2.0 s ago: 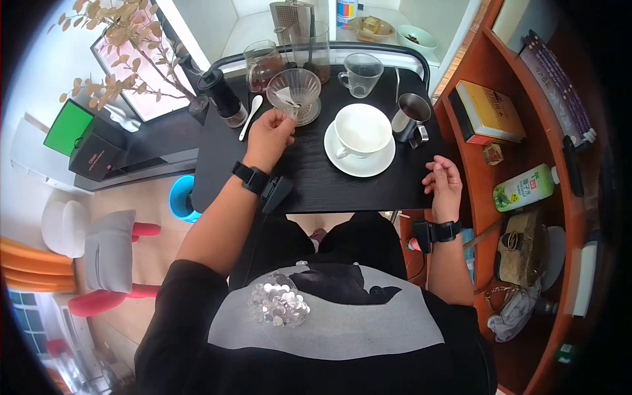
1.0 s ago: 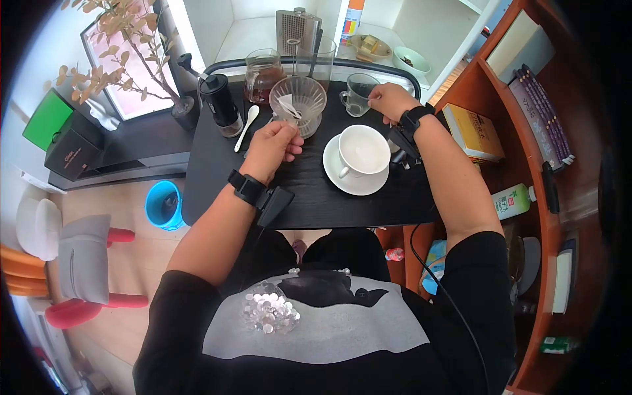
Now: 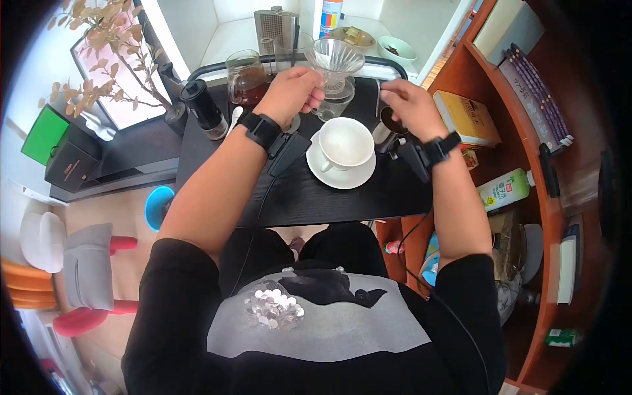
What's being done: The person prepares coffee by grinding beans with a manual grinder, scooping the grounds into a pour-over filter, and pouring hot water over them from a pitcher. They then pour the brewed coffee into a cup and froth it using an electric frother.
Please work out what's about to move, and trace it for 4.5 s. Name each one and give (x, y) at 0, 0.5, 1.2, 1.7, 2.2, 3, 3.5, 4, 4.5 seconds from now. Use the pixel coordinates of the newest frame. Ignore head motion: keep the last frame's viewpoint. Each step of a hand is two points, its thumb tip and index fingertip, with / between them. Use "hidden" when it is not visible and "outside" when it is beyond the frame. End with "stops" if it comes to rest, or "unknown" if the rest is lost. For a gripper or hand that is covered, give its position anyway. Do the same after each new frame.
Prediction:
steel gooseneck kettle: (390, 126) (392, 128) (411, 127) (423, 97) (396, 80) (398, 74) (417, 67) (422, 68) (418, 73)
left hand: (319, 78)/(321, 85) (322, 83)/(324, 90) (219, 142)/(224, 137) (217, 186)/(220, 183) stops
right hand: (384, 95)/(383, 91) (409, 148)/(408, 144) (439, 140)/(431, 152) (478, 90)/(475, 116) (449, 60)/(454, 86) (442, 55)/(449, 80) (439, 51)/(443, 77) (433, 50)/(442, 78) (433, 52)/(444, 79)

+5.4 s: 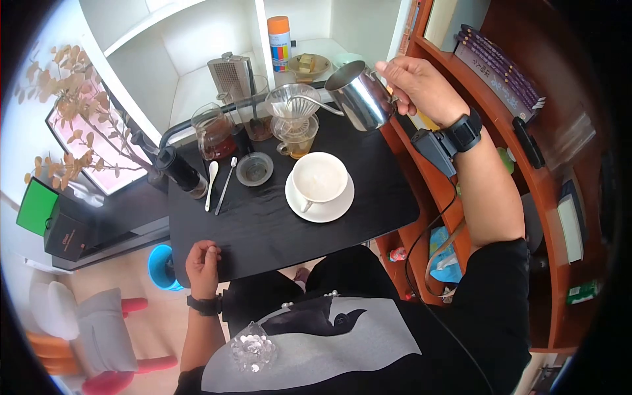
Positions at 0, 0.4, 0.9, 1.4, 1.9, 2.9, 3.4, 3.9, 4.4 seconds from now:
steel gooseneck kettle: (360, 96) (360, 88) (355, 90) (357, 91) (358, 94) (361, 117) (382, 150) (386, 170) (383, 167)
right hand: (378, 62)/(393, 87) (374, 59)/(387, 84) (368, 59)/(379, 84) (370, 59)/(388, 82) (373, 60)/(395, 84) (391, 94)/(398, 120) (415, 156)/(409, 176) (408, 181)/(402, 195) (406, 182)/(395, 188)

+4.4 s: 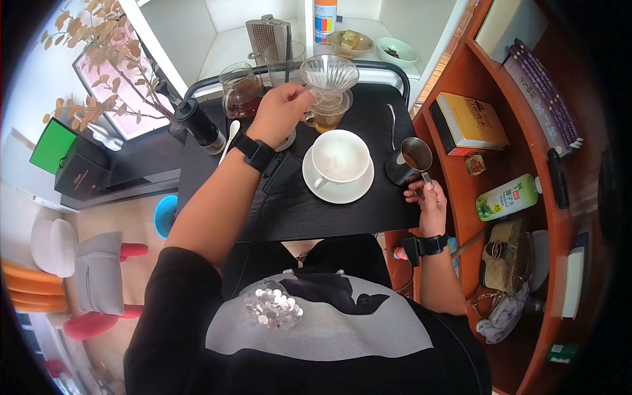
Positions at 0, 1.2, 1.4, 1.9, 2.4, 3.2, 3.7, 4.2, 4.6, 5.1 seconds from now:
clear ribbed pour-over dripper: (329, 79) (263, 118) (270, 123) (268, 120) (267, 118) (267, 118) (267, 118) (267, 118) (267, 119) (279, 111)
steel gooseneck kettle: (409, 161) (405, 162) (405, 162) (406, 161) (408, 161) (390, 125) (385, 121) stops
clear glass mug: (328, 114) (328, 114) (328, 114) (328, 114) (328, 114) (328, 114) (328, 114) (325, 105) (326, 103) (340, 106)
white ceramic cup: (340, 157) (340, 157) (340, 157) (340, 157) (340, 157) (329, 164) (301, 179) stops
white saucer: (338, 178) (338, 178) (338, 178) (338, 178) (338, 178) (325, 186) (301, 199) stops
left hand: (315, 93)/(312, 100) (245, 140)/(251, 149) (252, 141)/(258, 151) (250, 139)/(253, 141) (293, 148)/(291, 139) (298, 210)/(298, 198) (272, 221)/(269, 210) (243, 168)/(245, 152) (246, 137)/(257, 135) (261, 127)/(276, 130)
right hand: (429, 183)/(416, 186) (429, 182)/(415, 186) (429, 182)/(416, 187) (429, 183)/(416, 187) (428, 182)/(415, 185) (417, 141)/(413, 139) (327, 147)/(322, 134) (302, 138)/(307, 119) (305, 132)/(313, 121) (349, 117)/(345, 127)

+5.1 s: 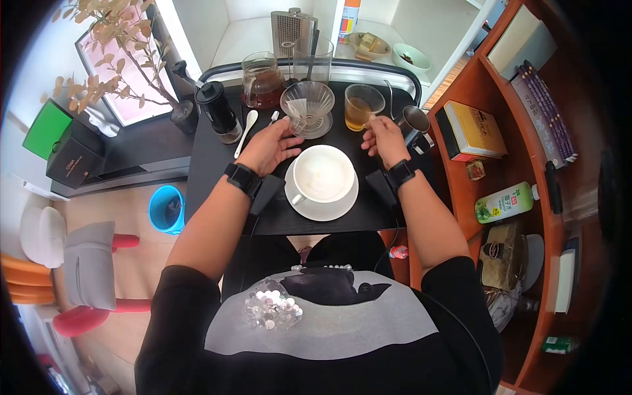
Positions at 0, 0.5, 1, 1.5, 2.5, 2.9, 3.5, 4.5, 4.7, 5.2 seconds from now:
clear ribbed pour-over dripper: (307, 105) (325, 95) (334, 94) stops
clear glass mug: (362, 106) (381, 136) (383, 138) (382, 139) (386, 143) (396, 133) (375, 125) (366, 121) stops
white ceramic cup: (323, 175) (323, 175) (323, 175) (324, 172) (331, 150) stops
white saucer: (321, 195) (321, 195) (321, 195) (322, 194) (329, 171) stops
small round glass dish: (311, 123) (327, 113) (335, 111) stops
left hand: (287, 119)/(299, 124) (305, 103)/(314, 114) (307, 104)/(314, 112) (296, 175)/(295, 171) (302, 167)/(299, 166) (279, 176)/(277, 162) (225, 192)/(227, 187) stops
right hand: (371, 117)/(366, 126) (394, 151)/(387, 159) (396, 155)/(389, 164) (396, 156)/(387, 163) (401, 159)/(392, 167) (411, 154)/(403, 161) (393, 146)/(395, 155) (380, 145)/(390, 141) (379, 145)/(389, 141) (376, 148)/(386, 144)

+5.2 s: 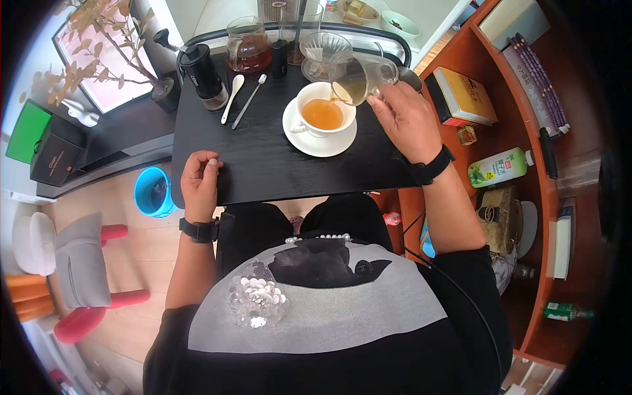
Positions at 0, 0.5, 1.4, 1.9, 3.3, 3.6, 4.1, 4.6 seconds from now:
clear glass mug: (359, 78) (352, 80) (377, 85) stops
black electric frother: (279, 57) (279, 57) (279, 57) (279, 57) (263, 50) (262, 51) (256, 71) (262, 92)
left hand: (213, 161)/(216, 156) (214, 160)/(216, 157) (216, 162)/(219, 158) (214, 154)/(218, 152) (277, 57)/(262, 53) (276, 57)/(267, 56) (261, 82)/(263, 65) (254, 95)/(262, 78)
right hand: (374, 101)/(384, 98) (364, 110)/(375, 106) (389, 96)/(380, 105) (400, 130)/(392, 126) (367, 222)/(367, 221) (377, 215)/(381, 213) (459, 119)/(448, 121) (428, 122)/(420, 123)

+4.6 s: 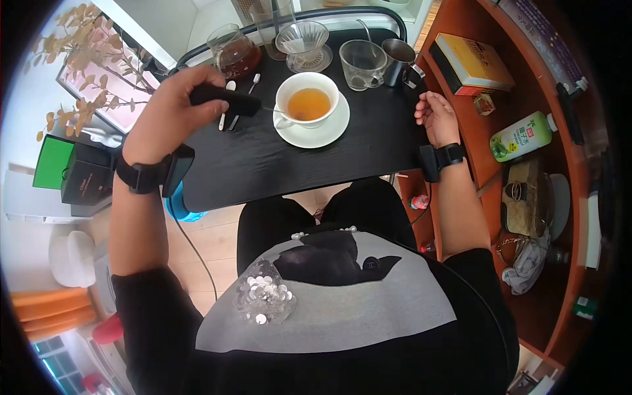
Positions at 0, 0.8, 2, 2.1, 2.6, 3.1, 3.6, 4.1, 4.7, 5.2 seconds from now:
black electric frother: (227, 100) (278, 67) (301, 67) (283, 63) (285, 64) (274, 60) (275, 64) (272, 60) (275, 60) (258, 73)
left hand: (217, 105)/(220, 88) (286, 62)/(274, 54) (311, 55)/(296, 47) (298, 52)/(282, 45) (301, 53)/(285, 49) (282, 55)/(271, 46) (283, 57)/(274, 46) (277, 58)/(269, 48) (277, 57)/(270, 47) (266, 68)/(258, 57)

